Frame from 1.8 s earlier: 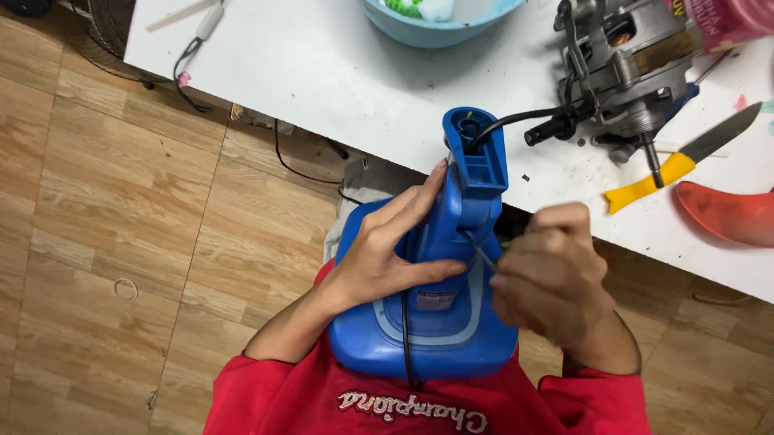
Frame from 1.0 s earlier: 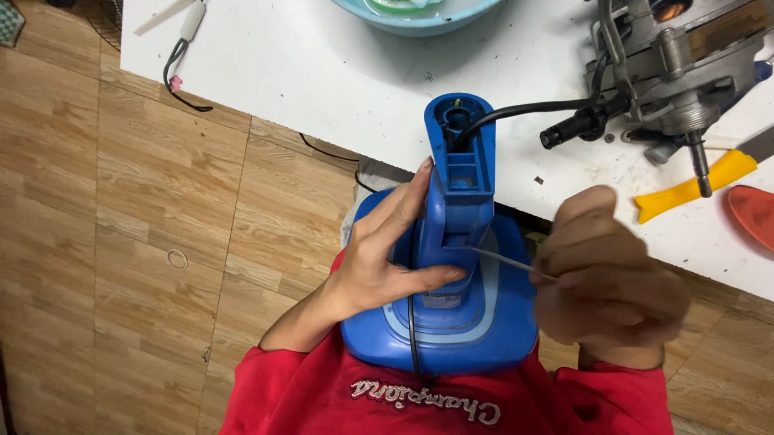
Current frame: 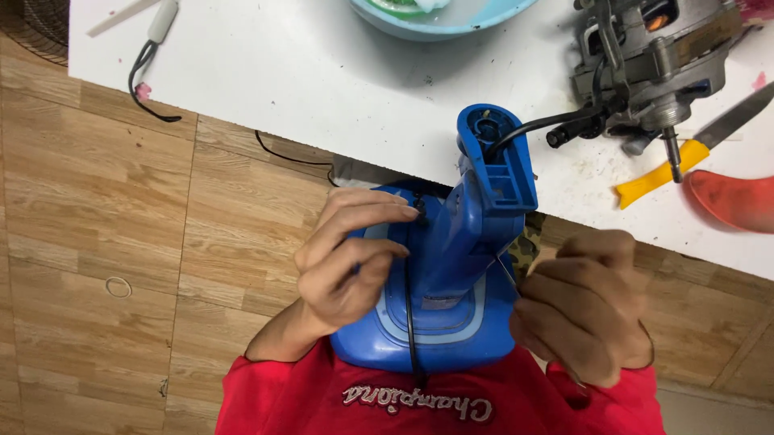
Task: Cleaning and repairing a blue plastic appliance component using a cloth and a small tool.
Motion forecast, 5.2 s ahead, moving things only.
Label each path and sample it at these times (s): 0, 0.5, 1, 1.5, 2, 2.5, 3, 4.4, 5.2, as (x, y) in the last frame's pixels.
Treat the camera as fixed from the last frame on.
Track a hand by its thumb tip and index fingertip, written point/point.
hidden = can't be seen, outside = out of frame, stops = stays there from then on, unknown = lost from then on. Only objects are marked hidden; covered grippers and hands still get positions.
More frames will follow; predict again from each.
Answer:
blue plastic fan base with neck: (443, 256) (453, 266) (459, 256) (458, 254) (455, 249) (451, 254) (449, 253) (456, 260) (458, 262)
thin metal tool: (518, 291) (560, 301) (522, 264) (507, 236) (562, 239) (505, 247) (518, 258) (527, 255) (518, 244)
left hand: (389, 258)/(409, 245) (388, 216)/(383, 233) (481, 264)/(440, 166) (475, 254)/(433, 160) (474, 251)/(434, 156) (472, 261)/(433, 165) (469, 264)/(430, 169) (478, 237)/(431, 151) (480, 237)/(432, 149)
right hand: (515, 315)/(522, 305) (600, 315)/(547, 308) (545, 293)/(526, 278) (535, 256)/(512, 254) (611, 285)/(564, 255) (523, 274)/(511, 259) (553, 291)/(524, 274) (539, 293)/(514, 255) (533, 277)/(507, 239)

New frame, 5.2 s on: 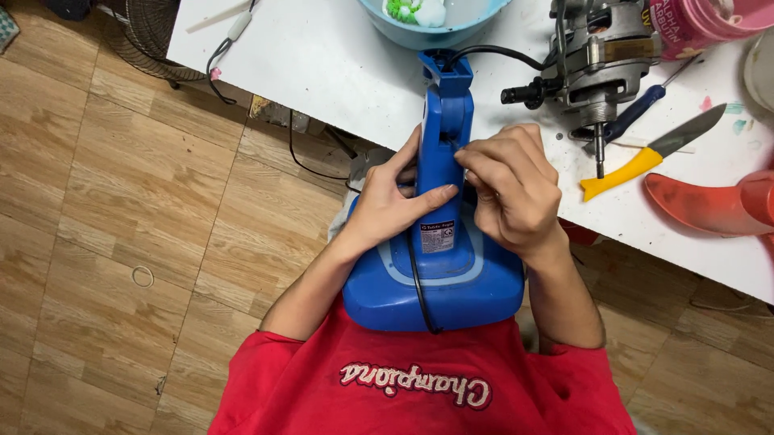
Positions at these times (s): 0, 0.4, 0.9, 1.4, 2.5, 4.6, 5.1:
blue plastic fan base with neck: (438, 219) (440, 220) (438, 217) (407, 259) (340, 182) (427, 315) (445, 324)
thin metal tool: (461, 151) (468, 156) (528, 183) (565, 213) hidden hidden (530, 231)
left hand: (455, 193)/(424, 126) (458, 194)/(425, 128) (454, 190)/(427, 120) (438, 246)/(438, 164) (456, 209)/(456, 161) (481, 218)/(454, 179) (494, 233)/(480, 210)
right hand: (467, 170)/(456, 153) (475, 174)/(465, 161) (568, 216)/(532, 194) (615, 224)/(587, 209) (514, 251)/(508, 238) unknown

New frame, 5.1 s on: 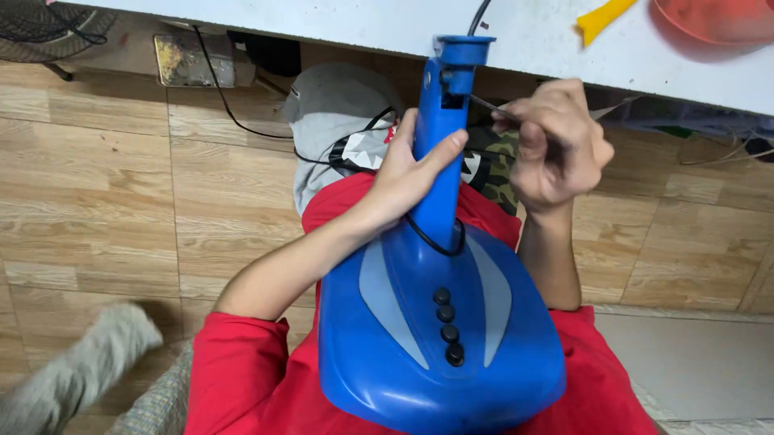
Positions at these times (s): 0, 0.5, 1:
right hand: (524, 127)/(512, 119) (550, 144)/(529, 129) (557, 133)/(535, 125)

